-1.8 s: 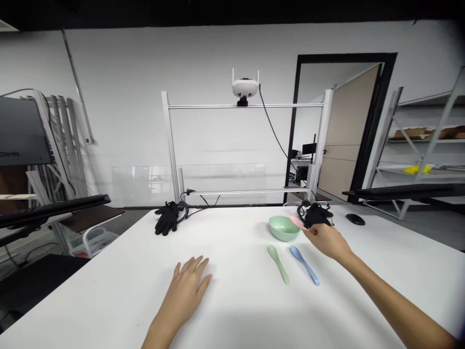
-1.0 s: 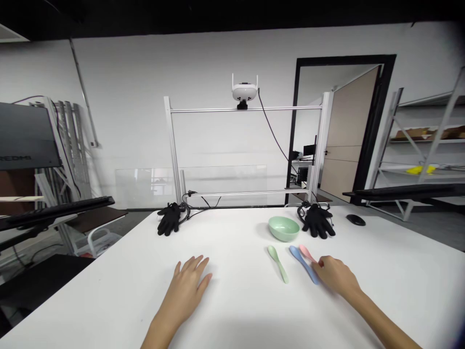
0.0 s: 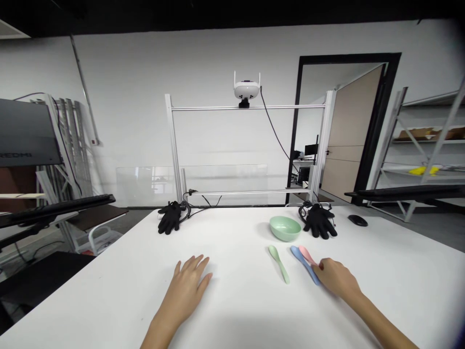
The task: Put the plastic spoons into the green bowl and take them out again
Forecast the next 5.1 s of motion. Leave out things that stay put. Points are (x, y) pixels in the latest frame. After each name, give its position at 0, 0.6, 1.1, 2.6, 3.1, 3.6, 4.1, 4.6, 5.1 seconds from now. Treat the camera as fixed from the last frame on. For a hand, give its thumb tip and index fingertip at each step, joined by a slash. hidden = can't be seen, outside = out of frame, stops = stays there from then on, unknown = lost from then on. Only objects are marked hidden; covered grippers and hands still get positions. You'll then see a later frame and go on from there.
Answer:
blue plastic spoon: (305, 264) (305, 264) (302, 260) (331, 259) (332, 259) (332, 259) (324, 252) stops
right hand: (315, 265)/(322, 277) (307, 253)/(316, 266) (309, 266)/(305, 258) (337, 263)/(341, 270) (336, 264)/(342, 271) (336, 262)/(341, 269) (314, 256)/(315, 248) (309, 264)/(307, 251) (309, 265)/(307, 250)

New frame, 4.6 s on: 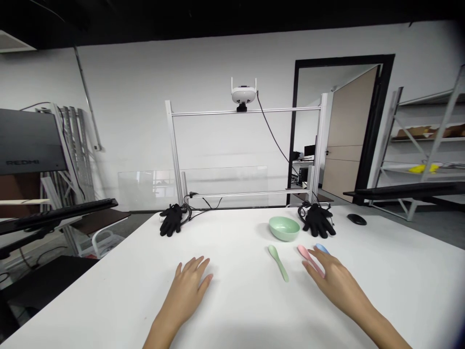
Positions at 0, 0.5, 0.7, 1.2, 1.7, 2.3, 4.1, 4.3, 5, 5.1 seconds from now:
pink plastic spoon: (311, 261) (311, 261) (311, 261) (311, 261) (311, 261) (310, 259) hidden hidden (291, 233) (291, 233)
right hand: (307, 263)/(306, 250) (308, 264)/(306, 250) (307, 264)/(305, 250) (307, 261)/(304, 252) (305, 252)/(314, 260) (319, 264)/(321, 273) unknown

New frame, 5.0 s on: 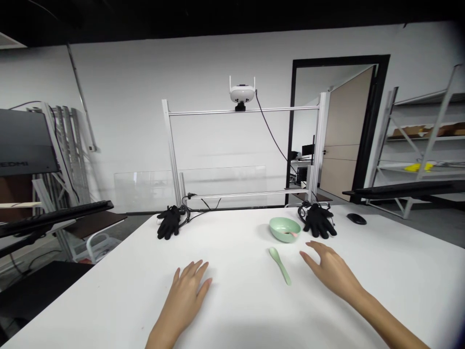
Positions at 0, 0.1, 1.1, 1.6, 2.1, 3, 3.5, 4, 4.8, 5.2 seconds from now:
pink plastic spoon: (292, 234) (292, 234) (292, 234) hidden hidden (293, 259) (292, 263) (292, 263) stops
green plastic spoon: (280, 265) (280, 265) (280, 265) (280, 265) (280, 265) (280, 265) (280, 265) (280, 265) (276, 258) (283, 252)
right hand: (304, 253)/(306, 245) (306, 259)/(307, 251) (300, 251)/(303, 244) (287, 228)/(293, 227) (285, 228)/(292, 227) (297, 263)/(302, 270) (295, 266)/(298, 274) (293, 264)/(298, 274) (285, 264)/(281, 261) (287, 254)/(291, 262)

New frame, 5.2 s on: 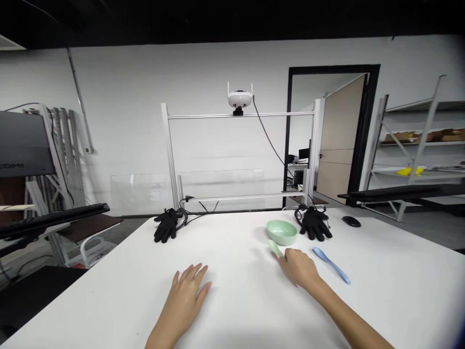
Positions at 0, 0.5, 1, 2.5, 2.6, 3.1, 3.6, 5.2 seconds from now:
pink plastic spoon: (289, 265) (289, 265) (289, 265) (289, 265) (289, 265) (289, 265) (289, 265) (281, 229)
green plastic spoon: (280, 255) (300, 257) (301, 262) stops
right hand: (284, 257)/(287, 264) (307, 260)/(309, 266) (305, 264)/(308, 269) (302, 257)/(304, 247) (304, 261)/(305, 249) (308, 272)/(309, 260) (306, 270)/(306, 260) (281, 226)/(289, 227)

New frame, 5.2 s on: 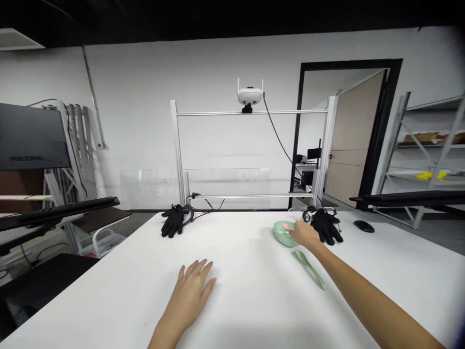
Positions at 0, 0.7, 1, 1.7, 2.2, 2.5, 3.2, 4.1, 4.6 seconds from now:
pink plastic spoon: (289, 230) hidden hidden (294, 238) (294, 238) (294, 238) (294, 238) hidden hidden
right hand: (288, 227)/(296, 229) (289, 236)/(295, 232) (289, 229)/(298, 234) (308, 261)/(311, 256) (309, 267)/(312, 262) (309, 268)/(311, 263) (309, 269)/(310, 265) (288, 232)/(294, 231) (287, 234)/(294, 231)

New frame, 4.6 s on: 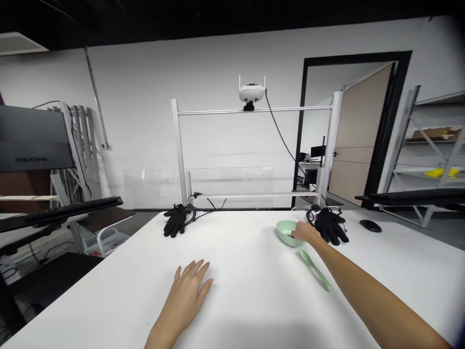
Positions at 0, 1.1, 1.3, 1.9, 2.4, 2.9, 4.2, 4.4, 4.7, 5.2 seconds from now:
pink plastic spoon: hidden (322, 260) (324, 263) (324, 267) (324, 267) (327, 270) stops
green plastic spoon: (315, 269) (315, 269) (315, 269) (315, 269) (315, 269) (315, 269) (283, 258) stops
right hand: (291, 234)/(298, 230) (328, 268)/(338, 285) (328, 269)/(337, 285) (326, 269)/(338, 287) (327, 272)/(337, 287) (321, 259)/(332, 279) (286, 259)/(288, 264) (285, 262)/(287, 265) (286, 264)/(288, 268) (281, 260)/(288, 266)

